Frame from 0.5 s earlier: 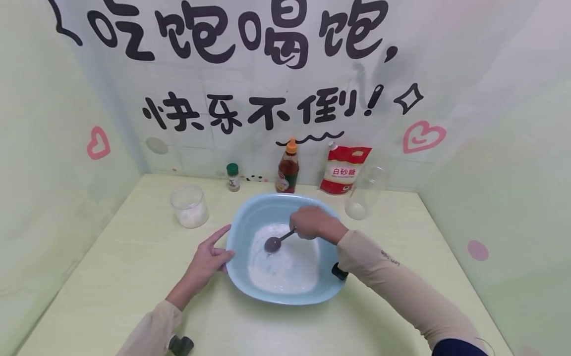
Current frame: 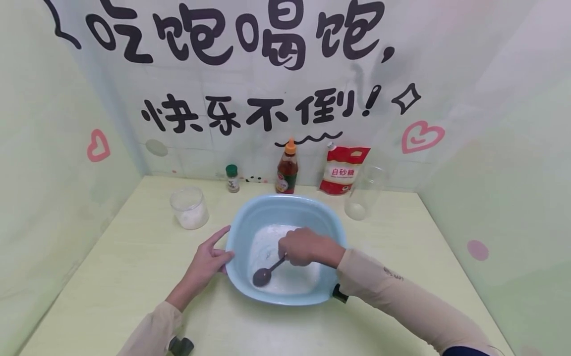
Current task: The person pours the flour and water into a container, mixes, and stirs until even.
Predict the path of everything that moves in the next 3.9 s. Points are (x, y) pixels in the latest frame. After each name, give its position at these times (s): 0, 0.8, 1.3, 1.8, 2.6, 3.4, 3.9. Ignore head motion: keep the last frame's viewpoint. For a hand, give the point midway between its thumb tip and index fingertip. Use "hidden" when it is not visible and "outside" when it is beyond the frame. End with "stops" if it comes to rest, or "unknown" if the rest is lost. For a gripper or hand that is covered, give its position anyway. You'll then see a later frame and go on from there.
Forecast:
dark brown spoon: (272, 269) (298, 220) (269, 264) (311, 249) (312, 254) (276, 239) (307, 266)
right hand: (288, 262) (308, 222) (285, 254) (324, 245) (327, 244) (292, 237) (321, 255)

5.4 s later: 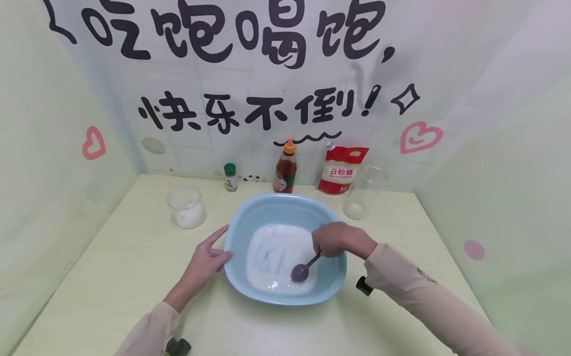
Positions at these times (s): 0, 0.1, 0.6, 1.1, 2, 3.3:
dark brown spoon: (309, 264) (313, 253) (312, 241) (317, 235) (378, 226) (376, 262)
right hand: (323, 256) (327, 249) (324, 244) (332, 240) (393, 243) (379, 279)

